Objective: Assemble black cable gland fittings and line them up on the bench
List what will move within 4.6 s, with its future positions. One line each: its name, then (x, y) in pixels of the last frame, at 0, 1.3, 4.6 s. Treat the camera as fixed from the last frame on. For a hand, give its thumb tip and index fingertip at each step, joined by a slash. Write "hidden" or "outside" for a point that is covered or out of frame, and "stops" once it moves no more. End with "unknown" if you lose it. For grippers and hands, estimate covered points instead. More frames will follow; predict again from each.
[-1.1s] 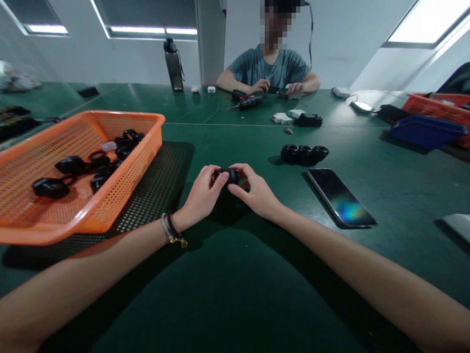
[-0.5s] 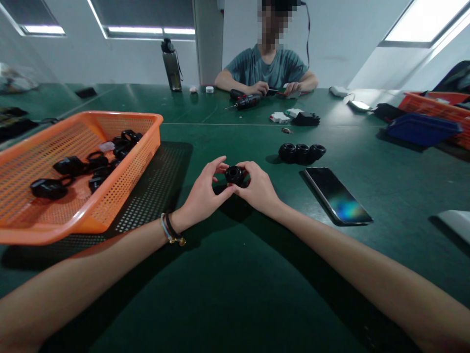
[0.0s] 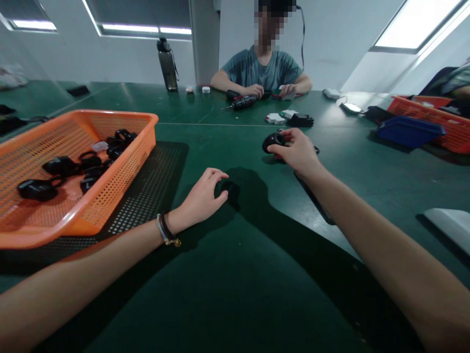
assembled black cable gland: (274, 143) hidden (327, 155)
left hand: (226, 190)/(229, 179) (229, 196)/(230, 187) (110, 135)/(107, 135)

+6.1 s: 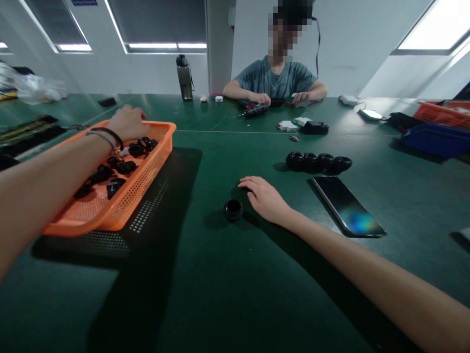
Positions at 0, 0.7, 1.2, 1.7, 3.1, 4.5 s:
black gland cap nut: (234, 210) (234, 210) (234, 210) (234, 210) (237, 201) (224, 182)
black threaded gland body: hidden hidden hidden hidden (260, 200) (251, 195)
black lock nut ring: hidden (132, 137) (215, 173) (208, 208) (231, 211) (231, 211)
left hand: (158, 127)/(150, 124) (153, 141)/(134, 142) (213, 185)/(219, 163) (211, 224)/(219, 197) (239, 219)/(239, 195) (230, 193)/(229, 172)
right hand: (249, 191)/(236, 189) (247, 192)/(236, 188) (248, 193)/(236, 189) (247, 192)/(236, 188) (252, 199)/(247, 181) (255, 194)/(253, 190)

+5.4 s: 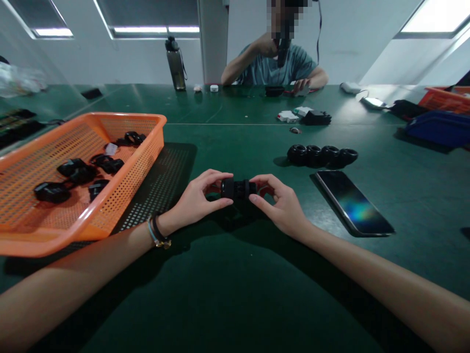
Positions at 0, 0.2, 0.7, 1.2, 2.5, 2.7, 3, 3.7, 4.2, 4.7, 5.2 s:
black gland cap nut: (228, 188) (229, 190) (228, 188) (228, 193) (228, 198) stops
black threaded gland body: (246, 189) (245, 191) (244, 189) (243, 193) (244, 199) stops
left hand: (233, 202)/(236, 179) (233, 204)/(237, 181) (233, 202)/(235, 181) (233, 208)/(236, 182) (232, 211)/(239, 191) stops
right hand: (250, 195)/(248, 186) (247, 196)/(245, 188) (245, 199)/(242, 185) (247, 202)/(240, 184) stops

